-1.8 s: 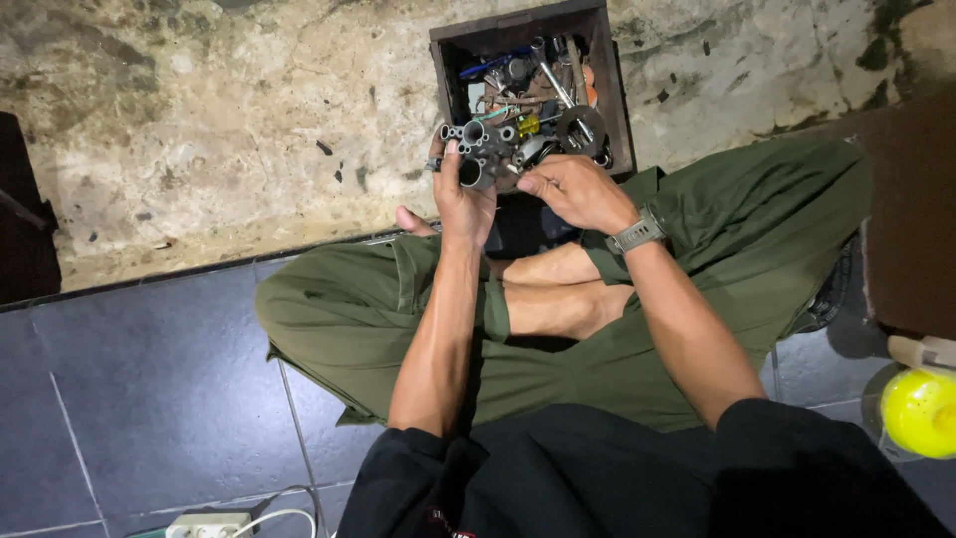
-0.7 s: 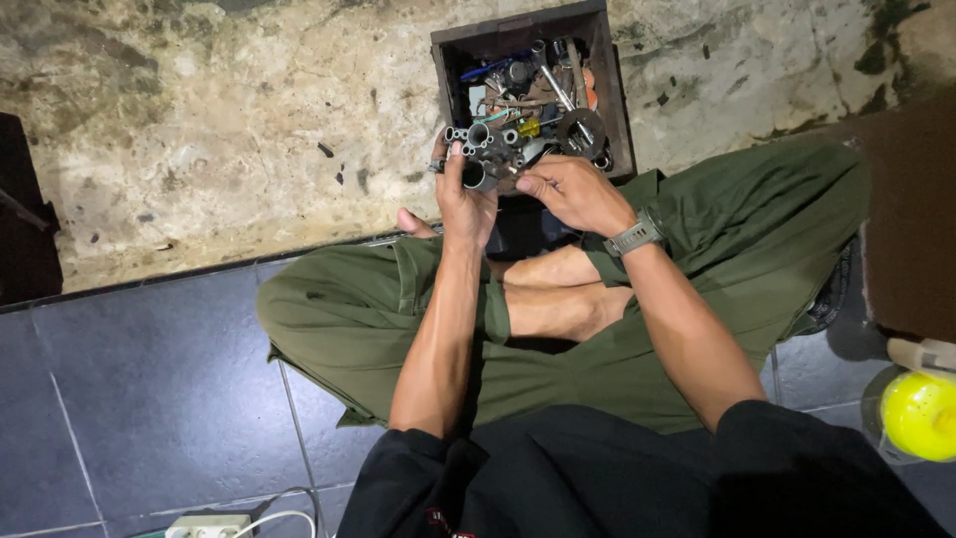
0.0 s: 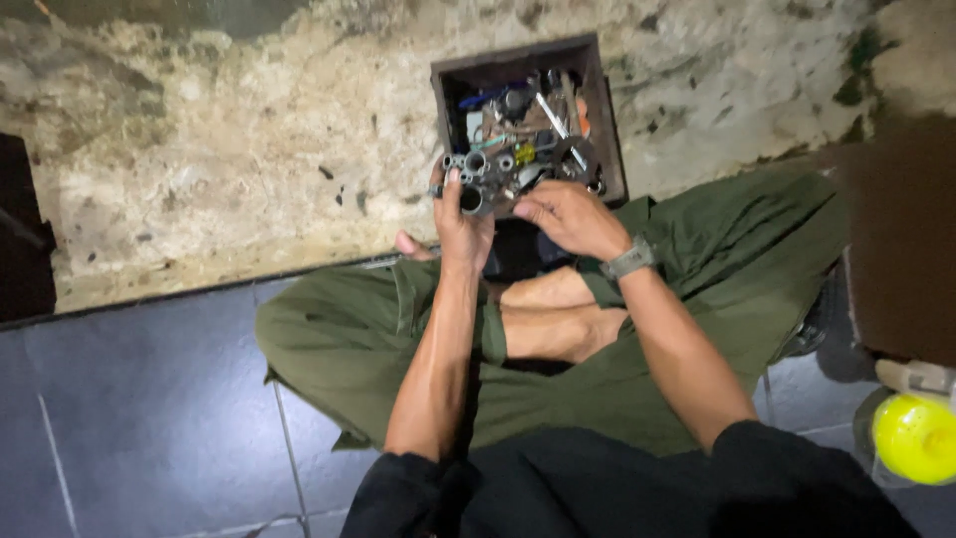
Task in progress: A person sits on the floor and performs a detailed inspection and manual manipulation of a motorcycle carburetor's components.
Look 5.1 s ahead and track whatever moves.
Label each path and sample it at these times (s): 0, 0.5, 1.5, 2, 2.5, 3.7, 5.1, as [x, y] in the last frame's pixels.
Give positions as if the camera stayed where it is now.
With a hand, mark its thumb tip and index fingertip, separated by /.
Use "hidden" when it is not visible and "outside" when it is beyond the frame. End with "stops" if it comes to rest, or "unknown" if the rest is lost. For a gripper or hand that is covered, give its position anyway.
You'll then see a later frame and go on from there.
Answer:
gray metal carburetor: [478, 181] [477, 164] stops
left hand: [451, 172]/[446, 157] [446, 159]/[445, 143] [439, 153]/[449, 133] [442, 155]/[448, 134] [438, 160]/[442, 143] stops
right hand: [521, 208]/[524, 215] [514, 184]/[514, 188] [510, 174]/[507, 177] [514, 167]/[515, 178] [512, 170]/[517, 177] [514, 174]/[516, 182] [509, 181]/[512, 179]

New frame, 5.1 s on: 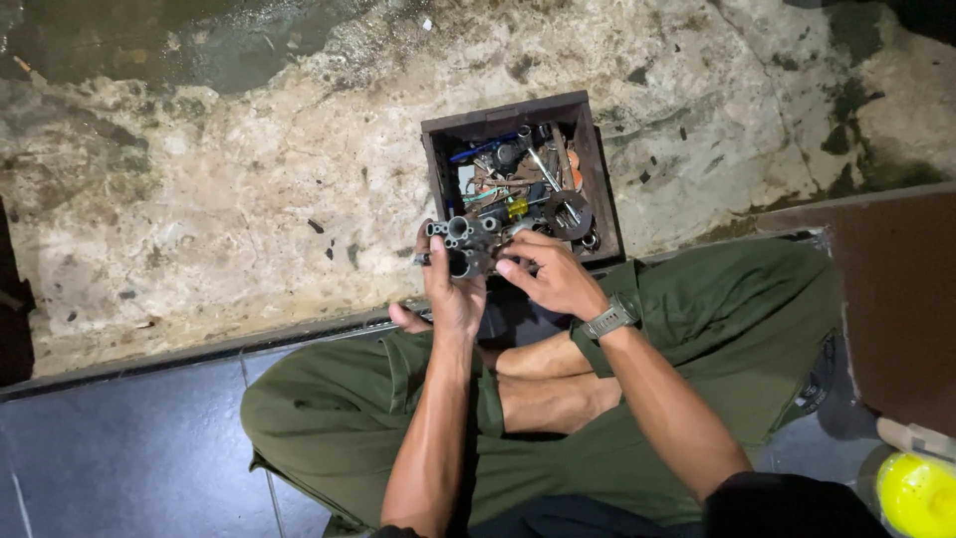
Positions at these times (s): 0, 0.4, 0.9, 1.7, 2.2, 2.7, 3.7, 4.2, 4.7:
gray metal carburetor: [463, 245] [464, 242] [465, 242] [465, 245] [459, 251] [459, 250] [467, 244] [465, 255] [466, 269]
left hand: [432, 242]/[429, 226] [434, 238]/[428, 225] [438, 236]/[427, 220] [439, 234]/[425, 222] [431, 238]/[426, 233] [432, 238]/[425, 234] [435, 237]/[436, 226] [435, 243]/[435, 236] [434, 258]/[443, 253]

